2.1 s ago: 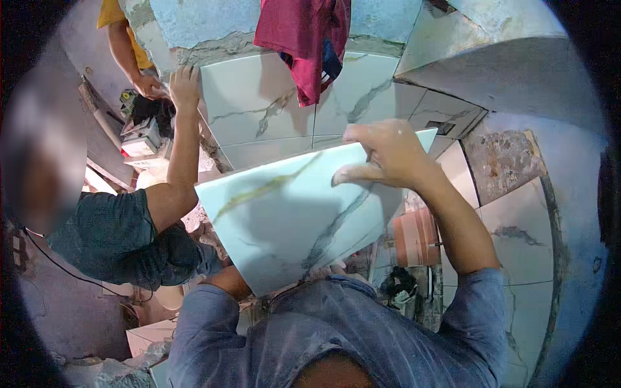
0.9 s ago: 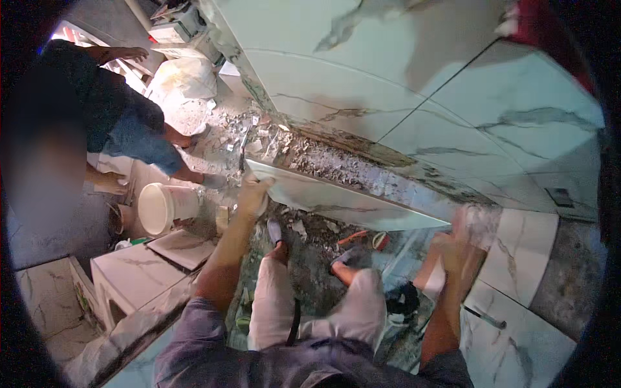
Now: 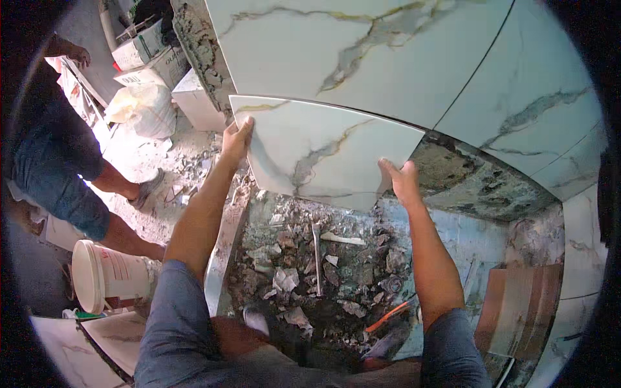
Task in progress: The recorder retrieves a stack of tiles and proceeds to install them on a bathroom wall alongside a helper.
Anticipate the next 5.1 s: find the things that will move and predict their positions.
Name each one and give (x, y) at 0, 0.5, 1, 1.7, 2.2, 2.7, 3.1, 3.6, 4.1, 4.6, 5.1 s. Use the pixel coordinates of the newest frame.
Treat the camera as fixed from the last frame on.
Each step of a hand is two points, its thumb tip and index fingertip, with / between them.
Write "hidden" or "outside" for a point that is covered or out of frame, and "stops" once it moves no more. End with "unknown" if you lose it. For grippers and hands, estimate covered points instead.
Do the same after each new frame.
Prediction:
white marble-look tile with gold corner vein: (320, 155) (323, 150) (330, 150) (334, 150) (333, 149) (334, 151) (335, 151) (333, 151) (330, 150) (333, 157) (316, 202)
left hand: (249, 117)/(253, 115) (251, 119)/(255, 118) (262, 116)/(264, 115) (268, 118)/(271, 115) (264, 116)/(268, 114) (242, 87)/(247, 97) (236, 88)/(243, 90) (239, 91)/(244, 91) (248, 92)/(253, 93) (256, 98)/(262, 99) (224, 169)/(234, 169)
right hand: (381, 160)/(387, 159) (383, 155)/(390, 152) (391, 158)/(395, 156) (397, 158)/(403, 159) (395, 158)/(401, 156) (392, 158)/(394, 156) (388, 156)/(390, 152) (388, 158)/(391, 155) (395, 160)/(395, 154) (392, 172)/(395, 165) (405, 229)/(411, 224)

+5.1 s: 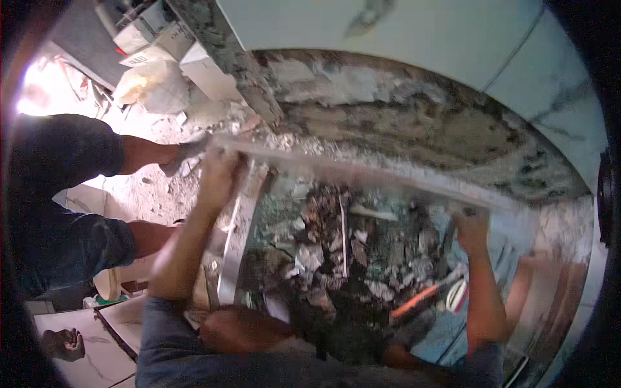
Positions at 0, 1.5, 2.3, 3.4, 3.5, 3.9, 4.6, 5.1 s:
white marble-look tile with gold corner vein: (344, 173) (304, 196) (327, 193) (360, 165) (363, 158) (376, 166) (467, 244) (453, 254)
left hand: (231, 136)/(245, 136) (231, 167)/(237, 164) (256, 175)/(255, 170) (270, 151)/(281, 143) (277, 144)/(288, 139) (287, 150)/(293, 147) (434, 175)/(414, 192) (426, 202)/(419, 205)
right hand: (445, 207)/(451, 201) (395, 233)/(395, 221) (438, 209)/(436, 205) (451, 188)/(450, 181) (450, 183)/(449, 177) (448, 191)/(452, 181) (514, 272)/(513, 270) (494, 259)/(493, 265)

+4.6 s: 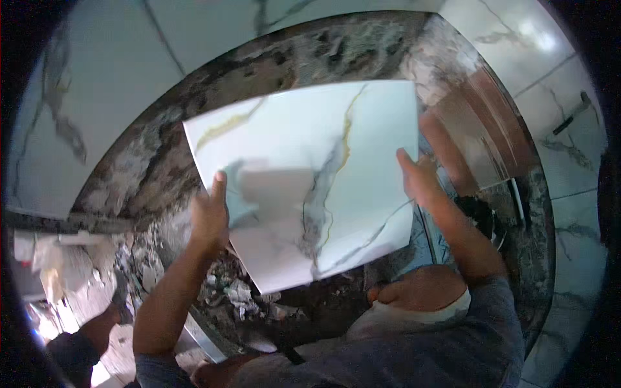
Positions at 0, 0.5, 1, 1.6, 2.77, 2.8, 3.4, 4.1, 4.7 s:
white marble-look tile with gold corner vein: (315, 179) (346, 181) (324, 170) (249, 151) (157, 171) stops
left hand: (219, 171)/(231, 192) (281, 170)/(281, 176) (249, 179)/(254, 188) (162, 202)/(164, 207) (108, 212)/(110, 209) stops
right hand: (399, 149)/(402, 145) (388, 148)/(396, 151) (378, 138)/(380, 137) (348, 114)/(351, 105) (207, 131)/(230, 122) (208, 131)/(230, 121) (207, 135)/(233, 123) (206, 132)/(226, 121) (207, 131)/(225, 122)

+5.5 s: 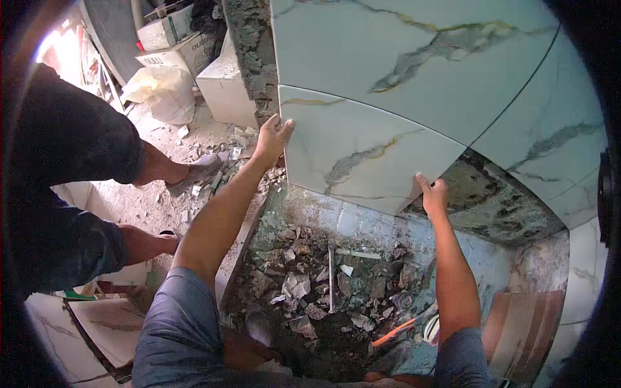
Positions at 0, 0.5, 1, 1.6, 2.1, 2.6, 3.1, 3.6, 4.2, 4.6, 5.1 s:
white marble-look tile with gold corner vein: (361, 151) (362, 149) (361, 149) (360, 150) (359, 151) (358, 152) (356, 152) (371, 164) (503, 332) (516, 332) (510, 330)
left hand: (294, 120)/(293, 118) (294, 120)/(294, 118) (293, 120)/(293, 120) (292, 119)/(291, 120) (292, 120)/(290, 119) (287, 118)/(287, 117) (286, 121)/(287, 122) (269, 139)/(272, 131) (511, 279)/(504, 264) (538, 281)/(536, 275) (542, 252)/(540, 267)
right hand: (416, 174)/(424, 180) (416, 174)/(424, 180) (415, 173)/(423, 180) (414, 174)/(421, 180) (414, 174)/(420, 179) (409, 172)/(419, 179) (409, 173)/(417, 181) (431, 214)/(437, 209) (492, 378)/(495, 376) (490, 381)/(491, 383) (480, 369)/(485, 370)

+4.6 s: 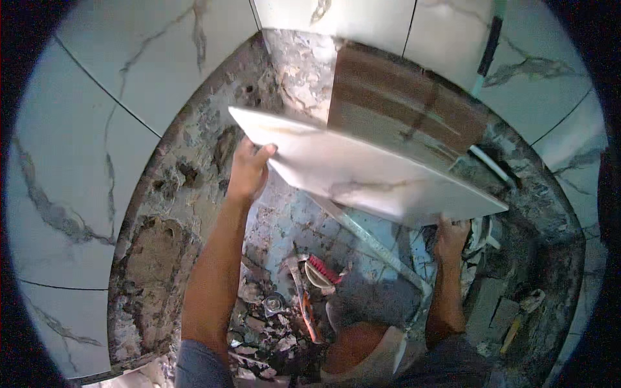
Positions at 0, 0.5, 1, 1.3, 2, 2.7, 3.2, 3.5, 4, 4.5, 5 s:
white marble-look tile with gold corner vein: (359, 177) (329, 218) (327, 214) (331, 186) (356, 172) (354, 173) (350, 168) (349, 165) (368, 142) (375, 126) (374, 123)
white marble-look tile with brown ribbed back: (403, 107) (403, 107) (403, 107) (403, 107) (403, 107) (397, 124) (388, 142) (413, 145) (514, 219) (497, 262) (459, 245)
left hand: (270, 144)/(272, 132) (226, 135)/(257, 128) (228, 142)/(253, 142) (225, 122)/(252, 122) (384, 178)/(378, 155) (377, 192)/(365, 174) (376, 192)/(367, 171) (383, 184)/(370, 166) (404, 144)/(394, 125) (410, 117)/(411, 96) (408, 118)/(412, 91)
right hand: (436, 213)/(445, 204) (383, 265)/(389, 259) (381, 255)/(385, 248) (394, 222)/(397, 211) (401, 208)/(404, 198) (435, 122)/(451, 97) (423, 145)/(434, 129) (461, 158)/(471, 149) (561, 254)/(571, 244) (550, 294)/(562, 289) (526, 273)/(540, 271)

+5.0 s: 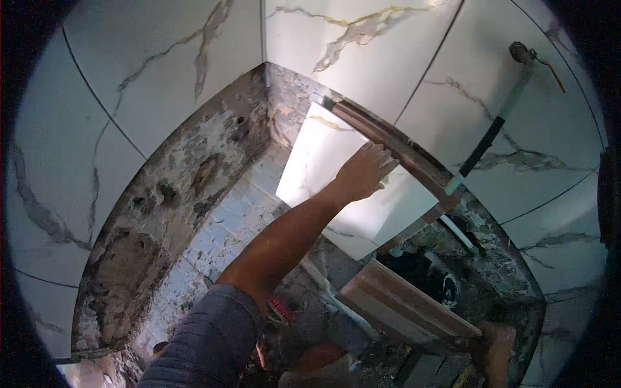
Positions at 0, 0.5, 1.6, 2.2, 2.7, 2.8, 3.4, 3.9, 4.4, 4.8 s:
white marble-look tile with gold corner vein: (351, 181) (330, 204) stops
white marble-look tile with brown ribbed back: (408, 308) (281, 302) outside outside (130, 355) (130, 356) outside outside (133, 339) (108, 320)
left hand: (385, 185)/(395, 160) (225, 287)/(241, 278) unknown
right hand: (468, 342)/(481, 342) (405, 318)/(435, 301) (219, 356)/(200, 353) outside (205, 376)/(203, 367) (207, 377)/(204, 368) (194, 373)/(177, 358) (141, 333)/(149, 337) (132, 281)/(139, 263) (113, 296)/(125, 283)

